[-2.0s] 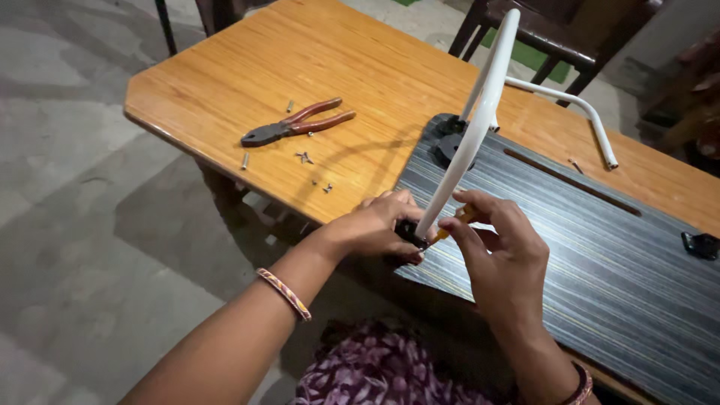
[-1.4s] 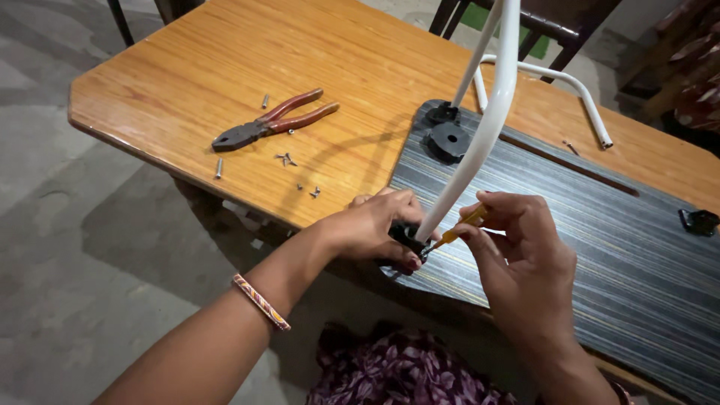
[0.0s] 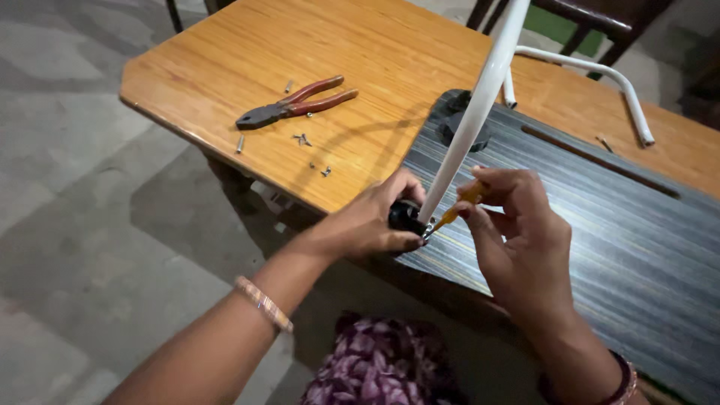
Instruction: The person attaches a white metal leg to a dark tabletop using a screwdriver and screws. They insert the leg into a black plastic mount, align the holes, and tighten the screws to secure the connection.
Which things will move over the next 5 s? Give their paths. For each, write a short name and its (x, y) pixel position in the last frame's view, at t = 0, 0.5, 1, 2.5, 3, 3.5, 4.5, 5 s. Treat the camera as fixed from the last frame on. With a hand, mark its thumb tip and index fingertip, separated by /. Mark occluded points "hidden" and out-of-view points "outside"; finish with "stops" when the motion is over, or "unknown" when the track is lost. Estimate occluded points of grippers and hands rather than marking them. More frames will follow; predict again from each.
white U-shaped metal leg with black mounts: (491, 81) (483, 66) (477, 58) (482, 46) (484, 50) (481, 48) (478, 40) (477, 38)
yellow-handled screwdriver: (452, 213) (456, 213) (453, 209) (451, 243) (451, 234) (455, 238) (453, 226) (458, 225)
left hand: (422, 245)/(420, 197) (436, 251)/(416, 243) (431, 246)/(419, 245) (425, 240)/(419, 241) (426, 243)/(418, 243) stops
right hand: (464, 206)/(477, 177) (461, 207)/(472, 176) (458, 206)/(466, 175) (450, 213)/(458, 197) (465, 218)/(459, 198) (456, 208)/(452, 201) (463, 200)/(461, 181) (458, 209)/(460, 195)

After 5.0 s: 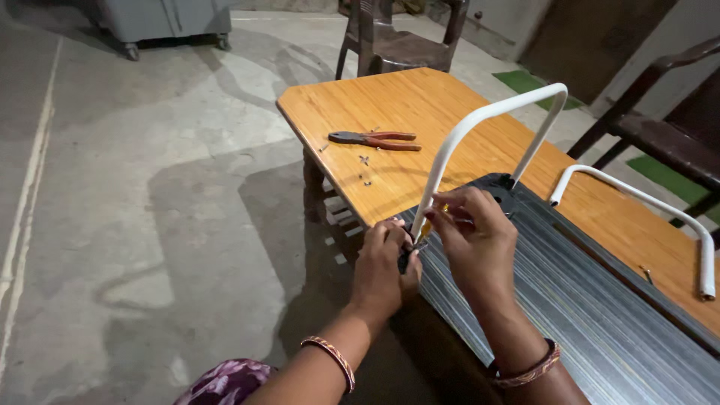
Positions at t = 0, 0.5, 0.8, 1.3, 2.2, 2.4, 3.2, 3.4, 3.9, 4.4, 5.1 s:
white U-shaped metal leg with black mounts: (491, 111) (493, 108) (487, 111) (483, 115) (494, 127) (498, 131) (504, 147) stops
yellow-handled screwdriver: (428, 226) (428, 228) (427, 231) (418, 229) hidden hidden hidden (462, 251) (423, 223) stops
left hand: (413, 257)/(406, 244) (415, 254)/(405, 239) (412, 254)/(405, 241) (412, 252)/(403, 244) (395, 239)/(413, 211) (399, 243)/(423, 213) (410, 252)/(426, 233) stops
right hand: (432, 214)/(436, 204) (434, 211)/(445, 200) (439, 215)/(443, 202) (426, 212)/(431, 194) (424, 254)/(425, 250) (412, 253)/(413, 242) (469, 244)/(450, 243) (472, 230)/(465, 213) (438, 213)/(440, 200) (439, 210)/(440, 199) (427, 207)/(430, 199)

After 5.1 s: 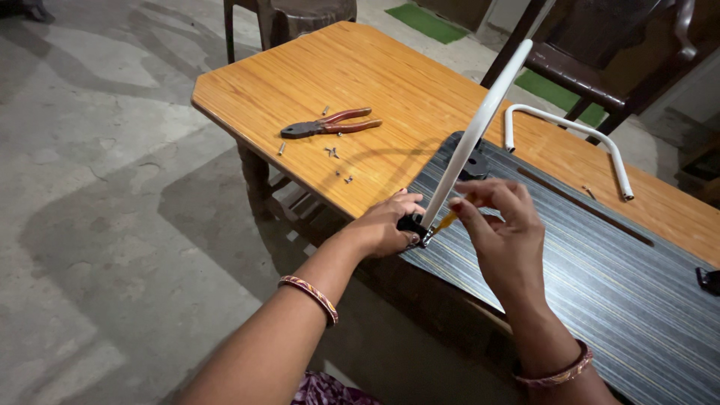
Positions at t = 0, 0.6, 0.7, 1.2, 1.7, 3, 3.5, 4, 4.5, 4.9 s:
white U-shaped metal leg with black mounts: (485, 113) (485, 113) (484, 114) (486, 112) (489, 114) (487, 112) (472, 97) (452, 88) (454, 86) (458, 87)
left hand: (416, 240)/(424, 213) (415, 241)/(425, 217) (415, 242)/(426, 217) (416, 239)/(427, 217) (418, 239)/(425, 218) (413, 240)/(424, 216) (413, 239)/(426, 223) (399, 240)/(414, 209) (406, 244)/(413, 218) (406, 243)/(417, 223)

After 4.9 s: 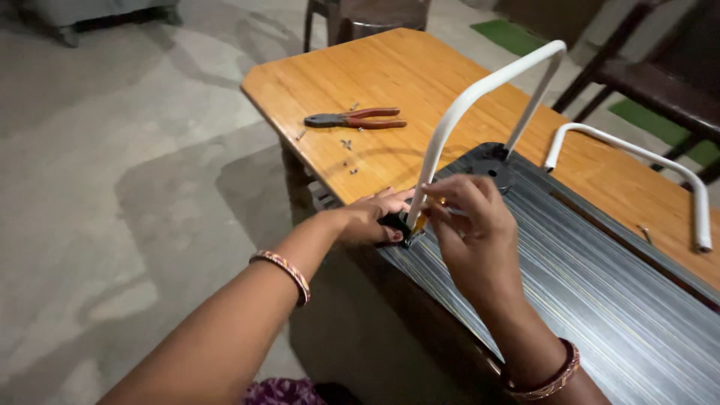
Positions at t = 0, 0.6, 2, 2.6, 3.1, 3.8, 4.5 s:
white U-shaped metal leg with black mounts: (481, 89) (498, 112) (525, 140) (524, 145) (518, 139) (520, 142) (570, 173)
yellow-handled screwdriver: (422, 222) (400, 185) (419, 221) (455, 241) (426, 265) (456, 270) (488, 274)
left hand: (397, 242)/(416, 225) (397, 237)/(414, 216) (406, 265)/(426, 254) (391, 268)/(423, 240) (392, 255)/(410, 235) (392, 254)/(410, 237) (403, 252)/(439, 239)
right hand: (430, 208)/(430, 190) (411, 179)/(419, 165) (422, 223)/(436, 214) (486, 245)/(493, 233) (400, 255)/(414, 248) (404, 259)/(414, 258) (459, 259)/(465, 265)

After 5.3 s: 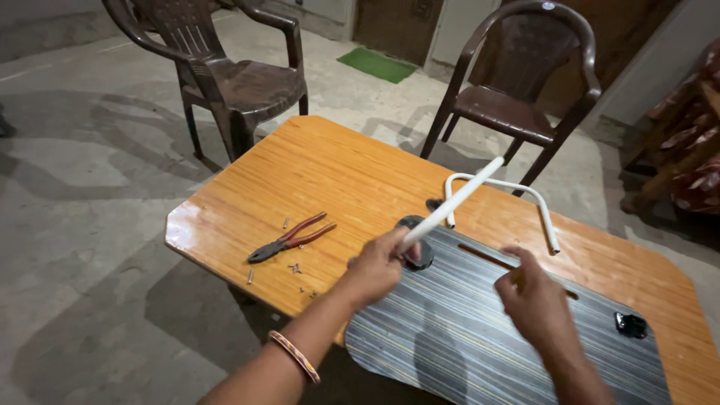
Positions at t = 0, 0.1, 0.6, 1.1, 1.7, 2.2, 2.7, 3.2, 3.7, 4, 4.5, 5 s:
white U-shaped metal leg with black mounts: (452, 204) (460, 197) (478, 241) (463, 255) (431, 248) (411, 240) (416, 246) (422, 253) (417, 246) (421, 250) stops
yellow-handled screwdriver: hidden hidden hidden (529, 270) (497, 250) (499, 342) (468, 396) (430, 349) (430, 349) (426, 351) hidden hidden
small metal screw: hidden hidden hidden hidden hidden hidden (412, 350) (403, 351) (399, 348) (396, 349) hidden hidden
left hand: (395, 261)/(411, 257) (389, 254)/(407, 249) (418, 188)/(424, 192) (392, 244)/(403, 235) (373, 342)/(381, 321) (372, 346)/(381, 330) (367, 344)/(378, 336) (371, 346)/(382, 339) (373, 346)/(384, 339) (378, 352)/(389, 344) (378, 352)/(388, 344) (379, 352)/(384, 349)
right hand: (502, 280)/(505, 251) (526, 259)/(535, 218) (491, 262)/(480, 269) (474, 232)/(463, 241) (449, 215)/(443, 222) (443, 306)/(443, 303) (419, 347)/(418, 343) (408, 354)/(405, 350) (409, 352)/(404, 348) (404, 351)/(399, 347) stops

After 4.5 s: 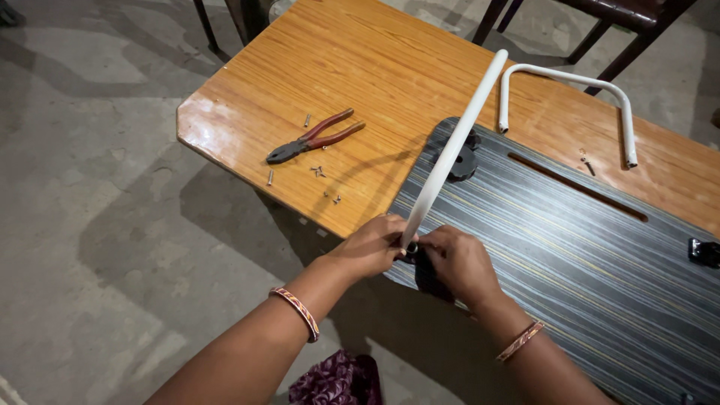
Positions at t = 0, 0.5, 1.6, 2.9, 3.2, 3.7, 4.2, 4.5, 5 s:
white U-shaped metal leg with black mounts: (456, 142) (458, 144) (460, 143) (452, 133) (454, 139) (456, 145) (459, 146) (457, 145) (490, 150)
right hand: (427, 251)/(420, 239) (425, 251)/(420, 241) (431, 266)/(436, 265) (435, 262)/(442, 260) (434, 262)/(441, 259) (424, 268)/(429, 263) (421, 267)/(425, 261) (413, 263)/(423, 264) (418, 260)/(425, 269)

